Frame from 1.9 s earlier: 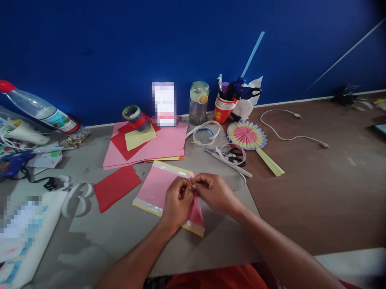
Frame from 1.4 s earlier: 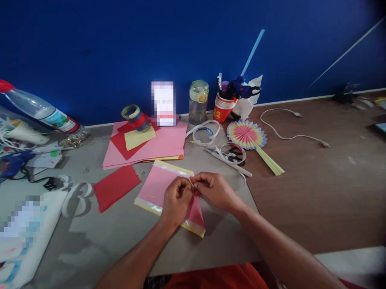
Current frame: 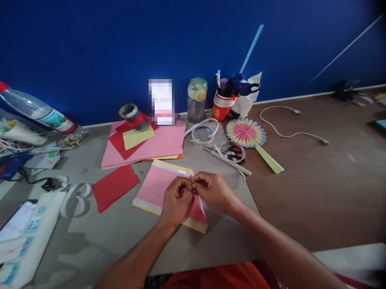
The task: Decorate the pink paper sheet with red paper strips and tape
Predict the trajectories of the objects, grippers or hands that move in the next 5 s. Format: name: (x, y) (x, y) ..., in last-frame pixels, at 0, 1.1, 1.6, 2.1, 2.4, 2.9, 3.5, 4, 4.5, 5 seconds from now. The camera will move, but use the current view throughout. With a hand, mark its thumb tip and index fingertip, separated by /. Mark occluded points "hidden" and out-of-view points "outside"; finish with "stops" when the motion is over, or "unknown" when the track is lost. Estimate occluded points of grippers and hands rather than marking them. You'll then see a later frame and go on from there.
right hand: (197, 187)/(190, 186) (196, 185)/(192, 189) (197, 185)/(192, 189) (198, 185)/(193, 189) (198, 186)/(192, 189) (198, 186)/(192, 189) (199, 185)/(193, 189) (198, 185)/(193, 189) (198, 187)/(194, 190) (197, 183)/(199, 191)

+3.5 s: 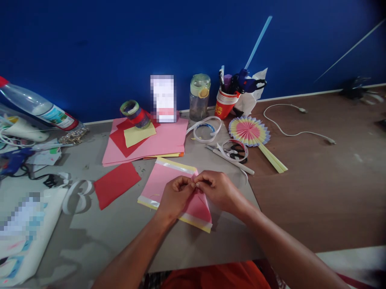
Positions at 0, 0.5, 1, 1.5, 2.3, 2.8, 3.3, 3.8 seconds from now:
pink paper sheet with yellow taped edges: (174, 193) (174, 192) (174, 193) (173, 194) (168, 194) (168, 194) (183, 213) (185, 215)
left hand: (197, 183)/(195, 187) (196, 184)/(194, 188) (195, 185)/(194, 187) (199, 188)/(199, 188) (191, 188)/(195, 185) (192, 187)/(194, 176) (191, 180)/(191, 182) (190, 181)/(191, 180)
right hand: (201, 184)/(195, 187) (200, 184)/(195, 188) (200, 185)/(195, 188) (198, 181)/(201, 189) (199, 179)/(199, 183) (203, 177)/(203, 179) stops

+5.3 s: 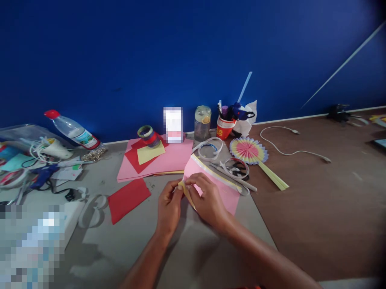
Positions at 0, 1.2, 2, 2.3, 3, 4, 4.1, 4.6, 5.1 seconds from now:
pink paper sheet with yellow taped edges: (211, 190) (212, 187) (211, 188) (211, 188) (209, 193) (211, 194) (211, 193) (210, 194) (200, 188)
left hand: (181, 185)/(184, 185) (189, 192)/(192, 193) (188, 190)/(190, 191) (189, 190)/(191, 192) (189, 189)/(189, 191) (187, 187)/(186, 188) (189, 188)/(188, 189) (187, 186)/(185, 187) (172, 179)/(169, 179)
right hand: (191, 185)/(185, 186) (195, 189)/(191, 192) (196, 190)/(192, 194) (196, 190)/(193, 193) (194, 188)/(193, 190) (192, 185)/(194, 189) (190, 186)/(193, 190) (190, 185)/(194, 188) (196, 193)/(197, 196)

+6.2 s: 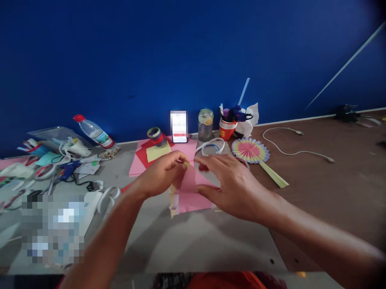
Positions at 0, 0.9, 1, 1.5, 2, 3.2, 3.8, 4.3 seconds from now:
pink paper sheet with yellow taped edges: (191, 189) (194, 210) (194, 220) (190, 222) (191, 220) (192, 220) (194, 220) (195, 216)
left hand: (191, 171)/(188, 167) (159, 197)/(158, 187) (161, 203)/(160, 194) (164, 206)/(164, 194) (182, 201)/(184, 190) (162, 219)/(166, 211) (198, 253)/(201, 232) (208, 262)/(208, 224)
right hand: (199, 182)/(194, 165) (220, 191)/(221, 182) (222, 200)/(225, 186) (201, 200)/(198, 190) (203, 203)/(194, 186) (199, 199)/(195, 198) stops

